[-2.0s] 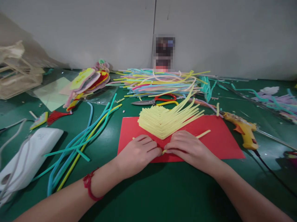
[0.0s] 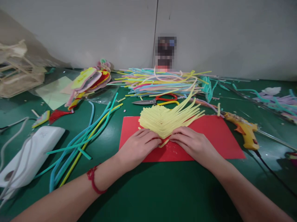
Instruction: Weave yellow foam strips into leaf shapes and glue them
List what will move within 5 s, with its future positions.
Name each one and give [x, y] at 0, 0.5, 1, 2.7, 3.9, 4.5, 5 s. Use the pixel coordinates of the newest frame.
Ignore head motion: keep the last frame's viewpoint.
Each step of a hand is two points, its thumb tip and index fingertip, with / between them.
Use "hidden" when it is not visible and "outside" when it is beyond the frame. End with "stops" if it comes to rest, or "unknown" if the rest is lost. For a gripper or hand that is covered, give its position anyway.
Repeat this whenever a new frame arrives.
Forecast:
yellow woven leaf: [164, 120] [165, 120] [165, 120] [164, 120] [164, 122] [167, 122] [170, 126]
V-shaped yellow strip: [161, 146] [163, 146] [164, 143] [174, 153] stops
yellow hot glue gun: [245, 129] [245, 129] [245, 129] [258, 124] [194, 113] stops
left hand: [159, 144]/[162, 143] [162, 149]/[164, 139] [162, 151]/[165, 136] [163, 150]/[166, 136] [136, 114]/[138, 116] [152, 115]/[153, 115] [163, 120]/[163, 122]
right hand: [175, 140]/[169, 140] [176, 139]/[171, 140] [178, 135]/[171, 135] [251, 125]/[256, 134] [193, 118]/[190, 123] [193, 119]/[190, 123] [194, 117]/[190, 119]

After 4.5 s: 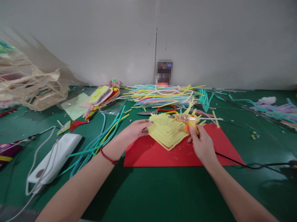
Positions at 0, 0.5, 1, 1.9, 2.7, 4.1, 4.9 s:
yellow woven leaf: [168, 130] [171, 133] [169, 130] [165, 119] [160, 107] [163, 107] [163, 106]
yellow hot glue gun: [190, 121] [191, 121] [193, 120] [220, 115] [205, 119] [200, 120] [205, 118]
left hand: [154, 123]/[155, 123] [164, 127]/[164, 130] [161, 127]/[160, 127] [149, 115]/[153, 113] [156, 115]/[160, 112] [160, 119]/[164, 113] [159, 119]/[164, 112]
right hand: [190, 126]/[189, 130] [191, 125]/[190, 127] [192, 125]/[192, 127] [219, 122]/[216, 125] [188, 129]/[201, 131] [188, 131]/[196, 132] [193, 129]/[204, 133]

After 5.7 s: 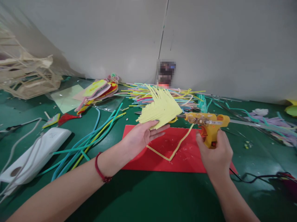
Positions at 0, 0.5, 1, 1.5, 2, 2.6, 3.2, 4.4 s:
yellow woven leaf: [162, 109] [162, 109] [162, 110] [161, 110] [153, 119] [155, 121] [156, 122] [158, 124]
yellow hot glue gun: [212, 123] [215, 122] [216, 122] [213, 121] [208, 126] [207, 125] [206, 125] [205, 123]
left hand: [160, 122]/[164, 119] [159, 122]/[164, 120] [160, 123]/[165, 118] [155, 121]/[161, 118] [142, 131]/[147, 124] [144, 133]/[148, 129] [145, 135]/[148, 131] [147, 137]/[150, 135]
right hand: [197, 133]/[206, 136] [199, 132]/[212, 139] [201, 132]/[213, 138] [200, 132]/[210, 137] [193, 137]/[204, 143] [192, 138]/[202, 142] [193, 136]/[202, 140] [194, 134]/[201, 135]

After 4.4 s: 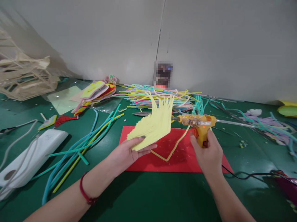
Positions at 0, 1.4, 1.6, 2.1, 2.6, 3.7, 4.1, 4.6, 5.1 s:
yellow woven leaf: [155, 125] [158, 127] [158, 127] [158, 127] [159, 128] [159, 129] [159, 129] [160, 130] [161, 131]
left hand: [144, 138]/[147, 136] [146, 140]/[150, 138] [146, 140]/[151, 138] [146, 141]/[151, 137] [147, 141]/[152, 138] [147, 142]/[152, 138] [148, 142]/[153, 138] stops
right hand: [191, 135]/[198, 136] [191, 133]/[199, 136] [192, 133]/[199, 136] [192, 132]/[199, 136] [193, 132]/[200, 135] stops

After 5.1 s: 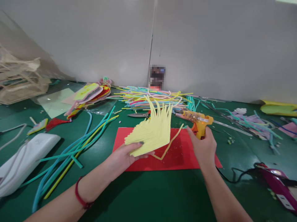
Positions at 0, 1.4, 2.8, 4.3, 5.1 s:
yellow woven leaf: [155, 131] hidden [150, 137] stops
V-shaped yellow strip: [161, 159] [162, 162] [148, 175] [147, 158] [148, 156]

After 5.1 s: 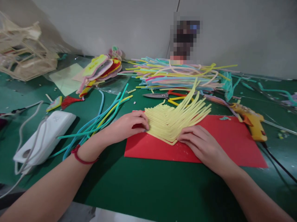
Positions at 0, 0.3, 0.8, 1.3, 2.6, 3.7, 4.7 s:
yellow woven leaf: [171, 123] [171, 123] [171, 122] [176, 118] stops
left hand: [147, 129]/[148, 132] [146, 129]/[148, 132] [148, 126]/[148, 127] [174, 144]/[172, 139] [172, 142]/[172, 141] stops
right hand: [185, 139]/[177, 141] [185, 138]/[178, 140] [184, 136]/[181, 139] [194, 130]/[192, 132] [191, 126]/[193, 128] [191, 126]/[194, 127] [196, 124]/[192, 124]

